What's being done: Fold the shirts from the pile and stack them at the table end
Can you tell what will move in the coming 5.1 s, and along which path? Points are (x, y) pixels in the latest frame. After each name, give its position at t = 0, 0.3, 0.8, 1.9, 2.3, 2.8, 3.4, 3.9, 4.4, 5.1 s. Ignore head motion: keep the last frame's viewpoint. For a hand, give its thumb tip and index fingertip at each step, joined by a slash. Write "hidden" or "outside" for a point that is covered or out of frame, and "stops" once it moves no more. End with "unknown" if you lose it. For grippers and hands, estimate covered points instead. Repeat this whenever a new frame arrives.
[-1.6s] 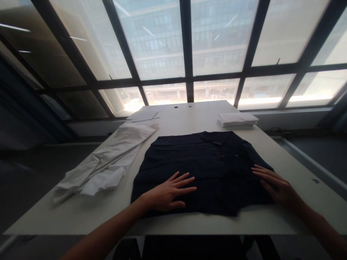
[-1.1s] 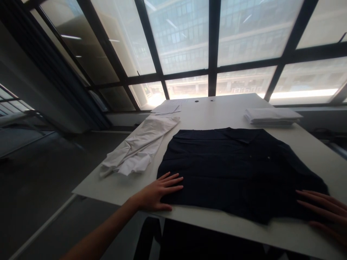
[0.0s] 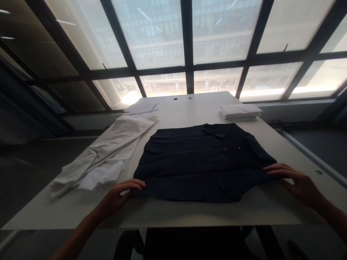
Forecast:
navy blue shirt: (200, 163) (197, 152) (199, 150) (200, 150) (196, 152) (199, 150) (202, 151) (200, 153) (200, 155) (201, 151)
left hand: (136, 191)/(142, 191) (138, 164)/(142, 165) (150, 158)/(147, 155) (204, 163)/(207, 152) (205, 163)/(208, 152) (171, 163)/(174, 152) (155, 166)/(155, 154) (165, 131)/(161, 126) (167, 131)/(164, 130) (162, 125)/(163, 125)
right hand: (274, 178)/(268, 176) (265, 158)/(263, 157) (249, 148)/(249, 144) (202, 158)/(198, 147) (214, 162)/(212, 146) (244, 157)/(244, 144) (248, 162)/(244, 150) (233, 127)/(232, 122) (231, 128)/(229, 126) (236, 124)/(235, 124)

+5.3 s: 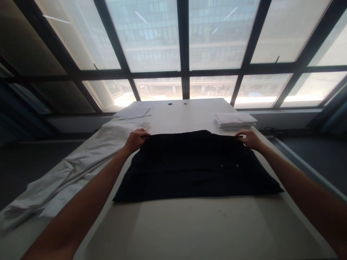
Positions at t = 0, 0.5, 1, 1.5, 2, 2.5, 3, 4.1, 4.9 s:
navy blue shirt: (195, 166) (196, 172) (196, 172) (197, 172) (198, 172) (202, 171) (194, 172) (189, 172) (188, 171)
left hand: (150, 137)/(151, 137) (145, 158)/(149, 160) (147, 167)/(151, 166) (199, 158)/(201, 150) (190, 159)/(188, 149) (153, 153)/(150, 147) (203, 154)/(203, 147) (204, 156)/(204, 148) (211, 162)/(213, 161)
right hand: (236, 138)/(235, 138) (243, 150)/(238, 151) (247, 153)/(241, 154) (199, 148)/(195, 140) (198, 151)/(200, 144) (198, 152)/(199, 144) (203, 149)/(201, 141) (272, 133)/(266, 129) (248, 147)/(247, 146)

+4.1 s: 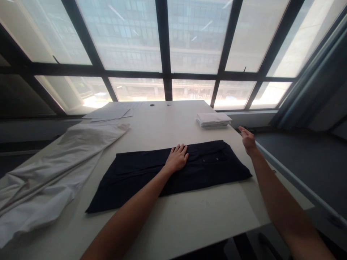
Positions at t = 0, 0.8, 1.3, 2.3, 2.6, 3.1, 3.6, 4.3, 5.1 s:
navy blue shirt: (173, 171) (173, 170) (172, 171) (172, 171) (173, 171) (173, 170) (173, 170) (164, 173) (160, 173)
left hand: (188, 154)/(187, 147) (194, 159)/(196, 158) (192, 155)/(194, 158) (199, 165)/(202, 155) (201, 167)/(201, 153) (200, 167)/(201, 153) (200, 167)/(201, 154) (196, 162)/(197, 147) (187, 151)/(191, 152)
right hand: (242, 129)/(238, 126) (225, 143)/(224, 142) (225, 144)/(224, 141) (225, 140)/(225, 139) (226, 144)/(232, 149) (231, 152)/(235, 154) (228, 147)/(224, 145) (201, 158)/(197, 147) (202, 148)/(199, 141)

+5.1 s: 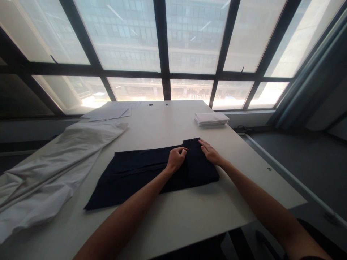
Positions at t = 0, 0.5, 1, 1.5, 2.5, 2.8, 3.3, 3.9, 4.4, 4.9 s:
navy blue shirt: (158, 171) (157, 172) (158, 172) (157, 171) (161, 171) (165, 171) (167, 171) (166, 173) (180, 170) (180, 170)
left hand: (185, 150)/(189, 151) (188, 154)/(187, 148) (212, 190)/(220, 176) (203, 165)/(209, 163) (187, 155)/(184, 146) (163, 158)/(161, 150) (117, 167)/(110, 163) (119, 173)/(119, 171) (160, 158)/(156, 143) (159, 166)/(161, 156)
right hand: (200, 147)/(196, 140) (196, 152)/(195, 143) (198, 148)/(197, 141) (210, 139)/(206, 137) (188, 154)/(187, 147) stops

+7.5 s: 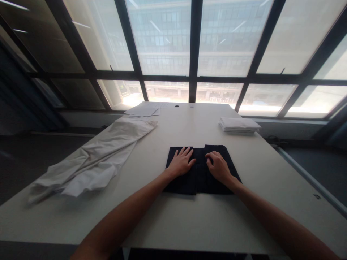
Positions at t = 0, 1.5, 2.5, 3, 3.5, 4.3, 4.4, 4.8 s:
navy blue shirt: (201, 170) (188, 170) (183, 169) (182, 171) (181, 166) (191, 161) stops
left hand: (195, 160)/(193, 151) (184, 153)/(189, 150) (176, 148)/(177, 148) (187, 158)/(192, 152) (180, 152)/(181, 147) (193, 154)/(197, 147) (192, 155)/(195, 147) (181, 149)/(182, 144)
right hand: (208, 159)/(204, 157) (192, 153)/(195, 140) (188, 160)/(188, 151) (187, 165)/(188, 153) (189, 176)/(178, 164) (194, 153)/(192, 145) (192, 154)/(193, 146) (204, 152)/(208, 147)

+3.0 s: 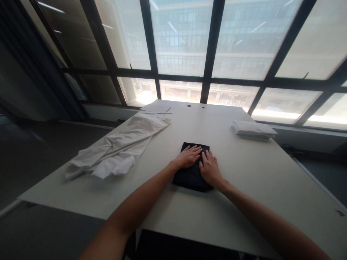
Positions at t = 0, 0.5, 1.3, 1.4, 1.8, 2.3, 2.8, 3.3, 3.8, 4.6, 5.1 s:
navy blue shirt: (194, 168) (193, 163) (203, 159) (203, 160) (203, 160) (205, 160) (203, 156) (204, 157) (202, 158) (205, 158) (207, 155)
left hand: (199, 156)/(204, 151) (193, 150)/(194, 145) (205, 153)/(209, 147) (205, 154)/(208, 147) (194, 147)/(194, 142) (194, 158)/(197, 153) (202, 169)/(207, 166) (203, 166)/(206, 156) (186, 150)/(185, 143) (192, 159)/(186, 161) (195, 152)/(187, 146)
right hand: (199, 162)/(200, 151) (201, 173)/(191, 161) (207, 152)/(205, 144) (205, 152)/(205, 145) (216, 152)/(220, 148) (223, 158)/(221, 159) (218, 169)/(215, 171) (209, 172)/(204, 159) (223, 161)/(224, 154) (224, 161)/(226, 165) (227, 157)/(227, 154)

